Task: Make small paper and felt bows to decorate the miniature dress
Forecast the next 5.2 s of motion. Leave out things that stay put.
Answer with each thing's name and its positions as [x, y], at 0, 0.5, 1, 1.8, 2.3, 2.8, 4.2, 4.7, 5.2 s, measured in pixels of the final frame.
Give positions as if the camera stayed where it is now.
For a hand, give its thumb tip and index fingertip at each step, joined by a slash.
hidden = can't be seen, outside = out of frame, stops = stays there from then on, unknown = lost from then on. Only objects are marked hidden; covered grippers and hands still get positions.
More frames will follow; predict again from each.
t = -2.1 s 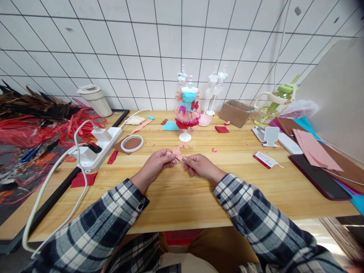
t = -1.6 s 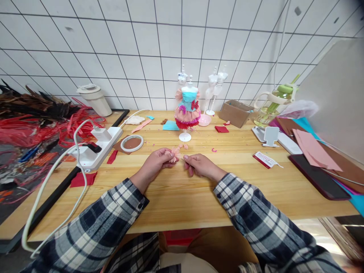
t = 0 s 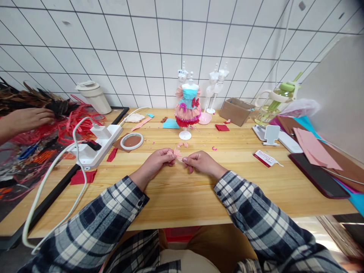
black thread snips: hidden hidden hidden [184, 157] hidden hidden hidden [188, 152] [191, 155]
right hand: [181, 159]/[185, 169] [182, 158]/[183, 167] [181, 159]/[185, 170] [183, 154]/[184, 165] [182, 156]/[183, 167] [181, 158]/[183, 169] [181, 159]/[185, 170] [185, 152]/[185, 161] [182, 160]/[184, 161]

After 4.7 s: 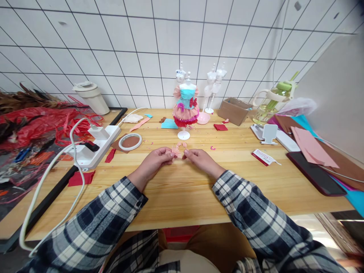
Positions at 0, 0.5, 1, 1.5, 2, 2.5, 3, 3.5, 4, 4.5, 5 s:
small pink paper bow: [176, 153] [177, 156] [179, 159] [181, 159] [180, 159] [178, 159] [171, 146] [172, 147] stops
black thread snips: [187, 152] [190, 155] [191, 154] [191, 153] [192, 153] [190, 154] [186, 161] [185, 162] stops
left hand: [176, 155]/[174, 156] [181, 161]/[177, 160] [181, 163]/[181, 164] [181, 163]/[180, 162] [182, 164]/[183, 160] [182, 164]/[181, 158] [173, 151]/[172, 150] [174, 153]/[172, 150] stops
right hand: [183, 152]/[183, 161] [180, 160]/[182, 161] [182, 160]/[183, 159] [182, 159]/[184, 157] [182, 159]/[184, 158] [182, 156]/[182, 157] [181, 155]/[181, 163] [181, 155]/[180, 164] [179, 157]/[180, 165] stops

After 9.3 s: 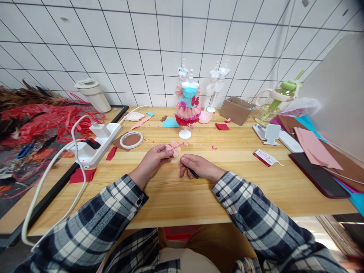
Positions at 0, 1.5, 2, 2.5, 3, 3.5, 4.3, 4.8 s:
black thread snips: [189, 168] [189, 170] [189, 169] [188, 169] [190, 169] [189, 168] [190, 161] [190, 156]

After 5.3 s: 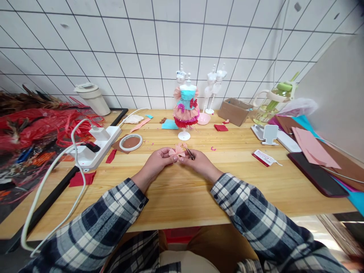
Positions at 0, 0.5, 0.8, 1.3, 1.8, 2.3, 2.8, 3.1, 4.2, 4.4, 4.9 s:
small pink paper bow: [177, 153] [176, 151] [181, 154] [177, 153] [172, 152] [171, 147] [164, 146] [165, 151] [176, 159] [180, 161] [188, 153]
black thread snips: [191, 154] [195, 150] [192, 152] [192, 150] [209, 141] [192, 153] [180, 183] [181, 184] [185, 176] stops
left hand: [180, 158]/[177, 156] [179, 157]/[177, 155] [182, 162]/[180, 158] [178, 157]/[175, 157] [173, 155]/[170, 157] [170, 153]/[170, 152] [168, 151]/[166, 152] [167, 150]/[163, 158] [175, 162]/[175, 162] [178, 166]/[178, 161] [176, 159]/[175, 147]
right hand: [179, 159]/[181, 159] [185, 153]/[184, 152] [181, 155]/[183, 155] [185, 151]/[185, 146] [207, 143]/[206, 135] [195, 156]/[191, 142] [185, 187]/[173, 182] [181, 189]/[171, 182] [182, 161]/[182, 152] [181, 161]/[181, 160] [189, 151]/[189, 153]

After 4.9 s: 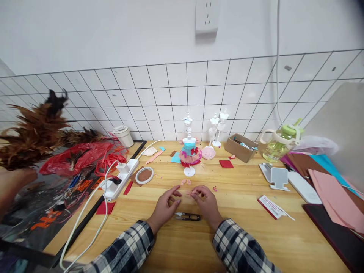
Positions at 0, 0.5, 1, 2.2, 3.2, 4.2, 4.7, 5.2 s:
small pink paper bow: [191, 194] [195, 187] [194, 188] [183, 168] [183, 170] [190, 183] [180, 189] hidden
miniature ruffled dress on mannequin stand: [191, 155] [190, 153] [177, 161] [175, 163] [176, 163] [173, 160] [179, 154] [179, 156]
left hand: [181, 199]/[181, 186] [194, 166]/[192, 166] [181, 175]/[183, 177] [179, 178]/[182, 180] [179, 178]/[182, 181] [177, 177]/[177, 181] [181, 171]/[181, 171] [160, 198]/[163, 191]
right hand: [192, 193]/[192, 194] [197, 188]/[197, 188] [196, 189]/[196, 189] [183, 171]/[185, 168] [184, 169]/[187, 172] [197, 188]/[194, 184] [187, 189]/[184, 188] [192, 184]/[190, 184]

